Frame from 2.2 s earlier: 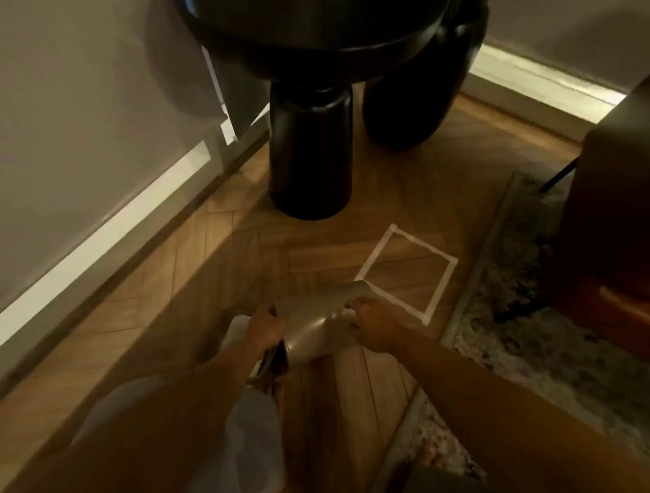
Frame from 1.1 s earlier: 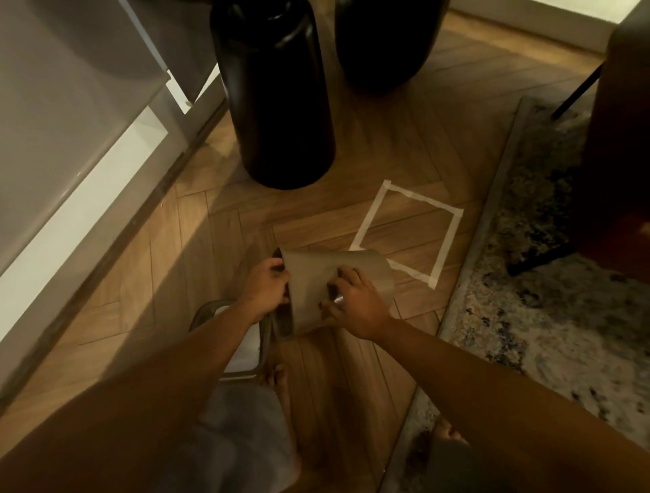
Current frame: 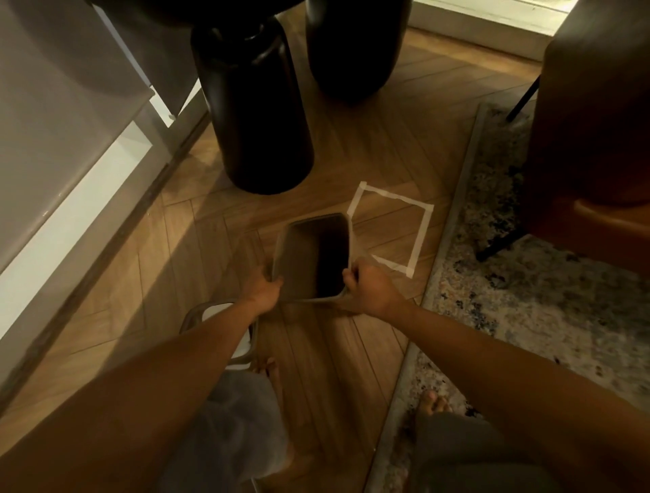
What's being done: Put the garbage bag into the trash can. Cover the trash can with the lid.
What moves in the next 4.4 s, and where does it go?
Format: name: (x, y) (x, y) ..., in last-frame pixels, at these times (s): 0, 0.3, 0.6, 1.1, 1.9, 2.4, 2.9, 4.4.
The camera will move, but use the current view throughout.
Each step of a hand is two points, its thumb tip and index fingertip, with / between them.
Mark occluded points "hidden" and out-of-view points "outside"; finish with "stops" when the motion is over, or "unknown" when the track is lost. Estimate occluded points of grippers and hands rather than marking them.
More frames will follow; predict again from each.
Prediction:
beige plastic trash can: (317, 260) (326, 260) (338, 277) (357, 303) (370, 309) stops
beige and white swing lid: (219, 330) (219, 330) (219, 330) (219, 330) (219, 330) (219, 330) (214, 333) (312, 285)
left hand: (281, 275)/(279, 269) (280, 267)/(280, 257) (289, 278)/(289, 267) (308, 306)/(309, 292) (251, 306)/(249, 297) unknown
right hand: (345, 270)/(349, 279) (365, 269)/(368, 279) (382, 294)/(384, 310) (401, 329)/(407, 339) (338, 290)/(343, 300) (236, 314)/(240, 318) (234, 368)/(232, 361) (364, 235)/(346, 240)

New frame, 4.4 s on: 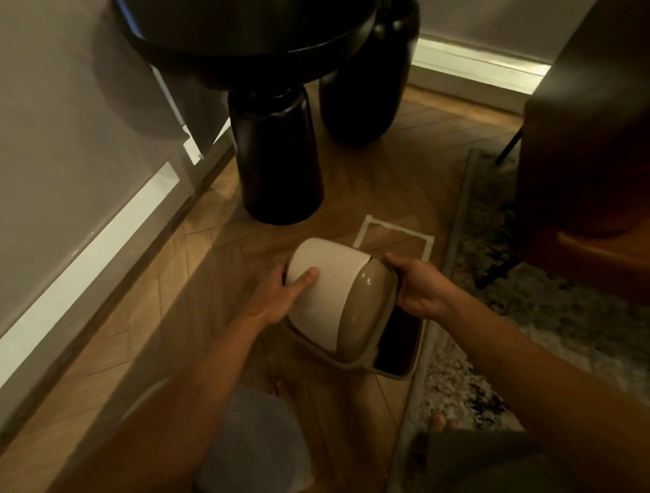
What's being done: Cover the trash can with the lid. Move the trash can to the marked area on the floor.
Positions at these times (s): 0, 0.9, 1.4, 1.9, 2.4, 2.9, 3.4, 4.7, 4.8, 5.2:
beige plastic trash can: (391, 346) (391, 346) (391, 346) (381, 368) (377, 393) (373, 389) (378, 391) (372, 387) (372, 385) (372, 376)
beige and white swing lid: (338, 302) (388, 323) (388, 321) (389, 321) (392, 342) (393, 334) (392, 338) (390, 335) (391, 333) (389, 323)
left hand: (314, 268)/(297, 257) (381, 302)/(350, 284) (378, 307)/(350, 290) (360, 304)/(349, 293) (354, 332)/(344, 325) (349, 333)/(335, 314) (366, 303)/(367, 291) (353, 332)/(338, 321) (354, 330)/(339, 317) (352, 325)/(337, 312)
right hand: (384, 259)/(368, 263) (404, 285)/(401, 286) (405, 282)/(400, 286) (415, 292)/(419, 287) (409, 345)/(432, 325) (420, 348)/(432, 331) (421, 314)/(422, 305) (401, 364)/(434, 343) (402, 360)/(435, 340) (404, 350)/(434, 330)

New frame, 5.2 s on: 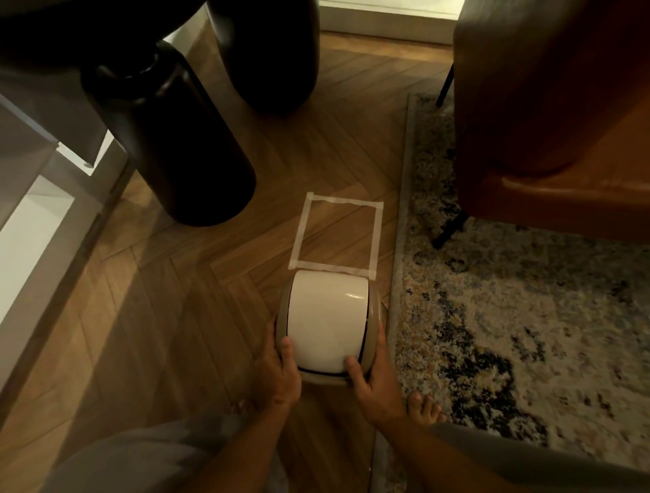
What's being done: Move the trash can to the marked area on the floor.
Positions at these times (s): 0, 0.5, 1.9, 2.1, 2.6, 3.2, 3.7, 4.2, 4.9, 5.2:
beige plastic trash can: (325, 380) (315, 349) (287, 205) (285, 198) (285, 198) (295, 200) (329, 207) (335, 205) (336, 208) (336, 211)
beige and white swing lid: (327, 323) (316, 293) (283, 155) (281, 146) (281, 148) (293, 150) (338, 157) stops
left hand: (283, 336)/(271, 321) (273, 307)/(265, 296) (251, 162)/(244, 161) (248, 154)/(236, 154) (252, 144)/(241, 142) (266, 153)/(252, 141) (308, 160)/(298, 148) (319, 152)/(305, 138) (313, 174)/(302, 157) (312, 182)/(301, 163)
right hand: (346, 352)/(379, 317) (333, 322)/(361, 287) (305, 169)/(319, 148) (308, 149)/(332, 131) (312, 137)/(327, 131) (321, 159)/(334, 150) (368, 156)/(376, 163) (400, 163)/(403, 171) (367, 177)/(378, 170) (369, 174)/(377, 173)

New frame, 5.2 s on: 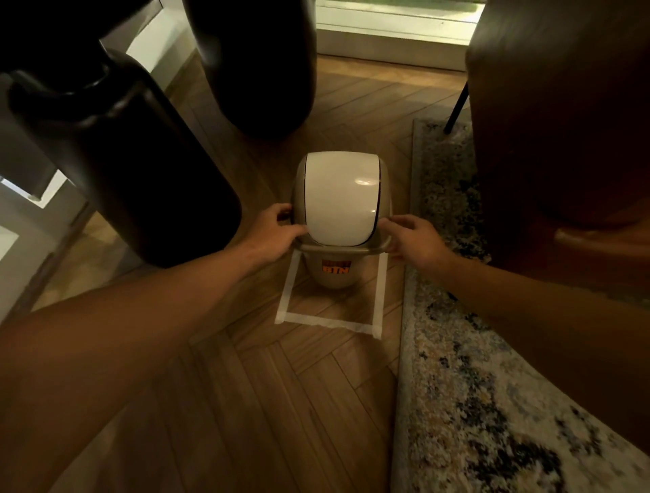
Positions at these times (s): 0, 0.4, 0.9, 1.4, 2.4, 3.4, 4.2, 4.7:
beige plastic trash can: (336, 267) (337, 276) (338, 277) (337, 282) (338, 281) stops
beige and white swing lid: (341, 200) (345, 210) (345, 211) (343, 216) (347, 215) stops
left hand: (306, 227)/(292, 202) (305, 248)/(291, 219) (315, 248)/(297, 222) (311, 255)/(290, 219) (328, 264)/(293, 204) (318, 263)/(294, 189) (308, 257)/(298, 214) (307, 257)/(294, 214)
right hand: (379, 219)/(388, 216) (375, 251)/(397, 226) (374, 260)/(392, 222) (372, 273)/(391, 232) (353, 267)/(391, 200) (350, 268)/(397, 202) (365, 267)/(391, 218) (363, 267)/(390, 217)

